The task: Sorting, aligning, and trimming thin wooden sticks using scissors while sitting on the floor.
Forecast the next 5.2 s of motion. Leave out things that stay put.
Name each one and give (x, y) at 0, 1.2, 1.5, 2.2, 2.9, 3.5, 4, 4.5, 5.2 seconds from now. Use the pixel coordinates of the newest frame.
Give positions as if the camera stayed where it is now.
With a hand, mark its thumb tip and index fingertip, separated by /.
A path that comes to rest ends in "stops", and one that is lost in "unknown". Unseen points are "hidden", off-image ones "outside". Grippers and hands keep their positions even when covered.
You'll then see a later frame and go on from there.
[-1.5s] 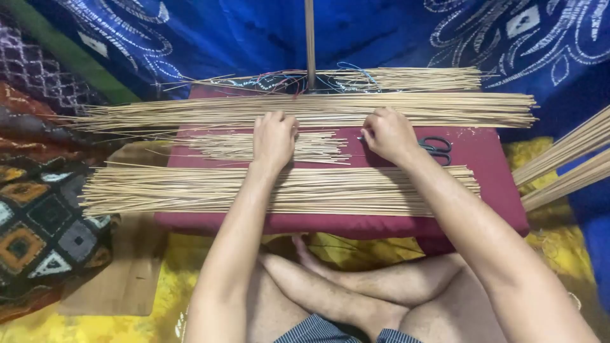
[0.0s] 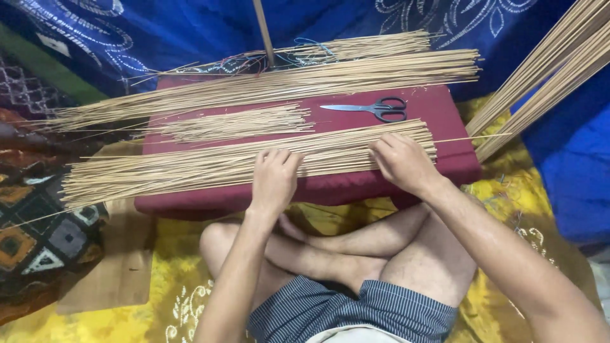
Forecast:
long thin wooden stick: (257, 170) (218, 174) (226, 167) (237, 155) (240, 156) (242, 153) (246, 165) (244, 177) (246, 187)
left hand: (299, 161)/(303, 157) (344, 166)/(343, 165) (348, 157)/(346, 157) (355, 147)/(354, 144) (356, 148)/(355, 146) (365, 136)/(364, 132) (368, 142)/(369, 147) (372, 146)/(371, 152) (380, 151)/(377, 161)
right hand: (374, 151)/(374, 149) (359, 169)/(358, 164) (412, 158)/(408, 152) (440, 131)/(439, 123) (443, 132)/(445, 123) (449, 132)/(450, 123) (450, 131)/(456, 117) stops

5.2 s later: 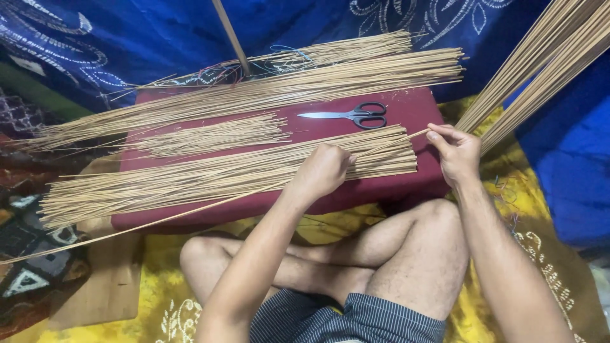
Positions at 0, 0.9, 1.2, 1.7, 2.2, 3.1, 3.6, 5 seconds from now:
long thin wooden stick: (214, 204) (204, 215) (218, 200) (226, 210) (247, 193) (318, 189) (333, 189) (346, 190)
left hand: (349, 161)/(347, 171) (336, 185)/(339, 190) (312, 190)/(315, 185) (314, 193)/(319, 194) (286, 191)/(294, 188) (295, 193)/(300, 193) (279, 195)/(279, 193) (263, 178)/(257, 176)
right hand: (427, 134)/(432, 124) (371, 184)/(365, 185) (400, 177)/(393, 176) (345, 194)/(345, 195) (380, 190)/(374, 187) (345, 200)/(342, 195) (356, 199)/(355, 198) (350, 195)/(343, 195)

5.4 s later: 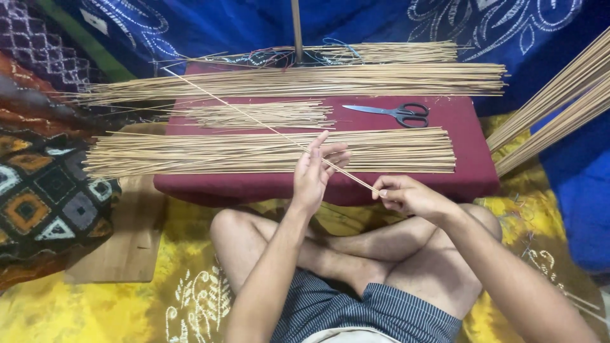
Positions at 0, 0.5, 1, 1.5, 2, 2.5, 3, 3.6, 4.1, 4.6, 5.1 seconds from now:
black-handled scissors: (395, 112) (395, 112) (392, 111) (381, 120) (357, 144) (354, 144) (354, 147) (374, 109) (386, 110) stops
long thin wooden stick: (376, 191) (375, 187) (365, 182) (371, 185) (374, 189) (373, 189) (375, 191) (442, 236) (429, 229) (432, 228) (448, 199)
left hand: (314, 147)/(325, 131) (321, 145)/(334, 141) (329, 148)/(341, 144) (333, 145)/(346, 142) (336, 149)/(347, 152) (337, 151)/(349, 153) (336, 151)/(352, 155) (335, 149)/(347, 142) (332, 151)/(345, 144) (323, 144)/(336, 137) (262, 138)/(281, 138)
right hand: (381, 192)/(375, 195) (389, 181)/(379, 175) (414, 120)/(412, 115) (396, 148)/(409, 132) (373, 158)/(398, 148) (375, 158)/(392, 149) (378, 156)/(389, 144) (392, 122)/(399, 110) (404, 113)/(405, 104) (371, 183)/(366, 183) (378, 177)/(376, 186)

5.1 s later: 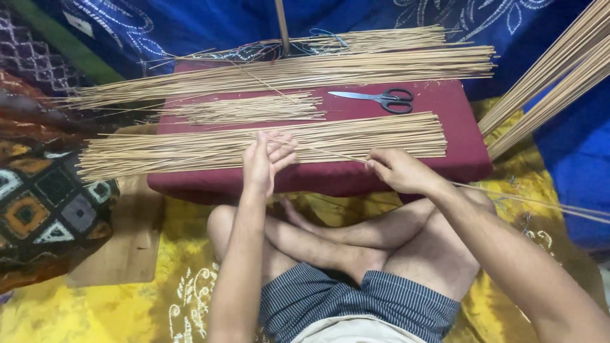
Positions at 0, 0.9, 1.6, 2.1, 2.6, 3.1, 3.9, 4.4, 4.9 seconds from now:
long thin wooden stick: (443, 182) (386, 154) (307, 153) (259, 158) (239, 146) (246, 143) hidden hidden hidden
left hand: (256, 132)/(276, 131) (285, 165)/(289, 163) (296, 160)/(301, 158) (339, 162)/(344, 161) (321, 143)/(326, 144) (340, 137)/(340, 130) (321, 133)/(320, 123) (310, 133)/(304, 119) (313, 133)/(306, 124)
right hand: (373, 164)/(371, 173) (400, 158)/(396, 157) (399, 151)/(397, 152) (362, 163)/(359, 157) (437, 137)/(432, 134) (447, 132)/(446, 125) (433, 145)/(444, 126) (427, 140)/(441, 118) (415, 136)/(427, 108)

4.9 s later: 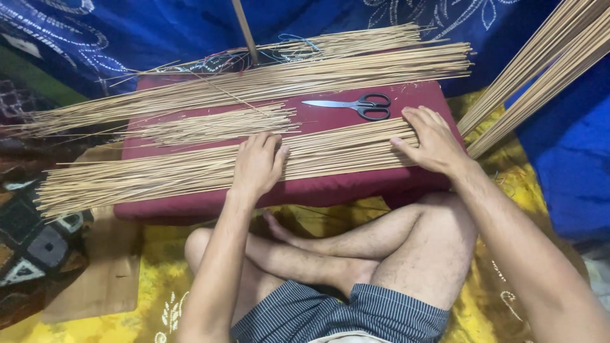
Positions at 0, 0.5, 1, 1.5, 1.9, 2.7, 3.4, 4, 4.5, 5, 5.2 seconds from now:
short thin wooden stick piece: (229, 93) (229, 93) (229, 93) (217, 90) (208, 98) hidden hidden hidden hidden hidden hidden
long thin wooden stick: hidden hidden hidden hidden hidden (254, 85) (228, 73) (282, 105) (271, 164) (212, 172) (204, 180)
left hand: (286, 149)/(280, 139) (286, 152)/(281, 138) (255, 149)/(250, 137) (253, 149)/(248, 137) (253, 147)/(248, 138) (253, 147)/(248, 139) (253, 147)/(250, 142) (248, 150)/(249, 148) (292, 169)/(296, 161) (237, 167)/(238, 165) (286, 168)/(287, 168)
right hand: (392, 144)/(403, 114) (394, 142)/(403, 121) (340, 115)/(342, 107) (263, 114)/(268, 111) (268, 109)/(270, 107) (298, 90)/(299, 85) (299, 69)/(298, 69) (309, 102)/(311, 103) (312, 165)/(314, 163) (380, 149)/(378, 146) (357, 160)/(356, 159)

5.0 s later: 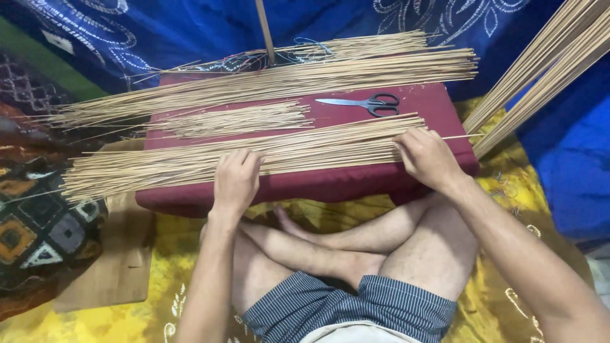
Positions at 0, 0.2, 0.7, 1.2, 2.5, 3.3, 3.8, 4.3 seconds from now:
long thin wooden stick: (238, 162) (230, 170) (221, 163) (224, 161) (225, 161) (234, 179) (235, 186) (251, 186)
left hand: (262, 158)/(263, 156) (309, 161)/(310, 160) (320, 149)/(324, 153) (331, 147)/(331, 143) (330, 150)/(328, 143) (341, 162)/(343, 167) (339, 168)/(338, 176) (357, 171)/(356, 177)
right hand: (398, 146)/(397, 143) (377, 156)/(376, 154) (399, 148)/(395, 145) (427, 135)/(426, 132) (440, 145)/(436, 138) (448, 145)/(458, 131) (448, 150)/(460, 133) (385, 173)/(381, 173)

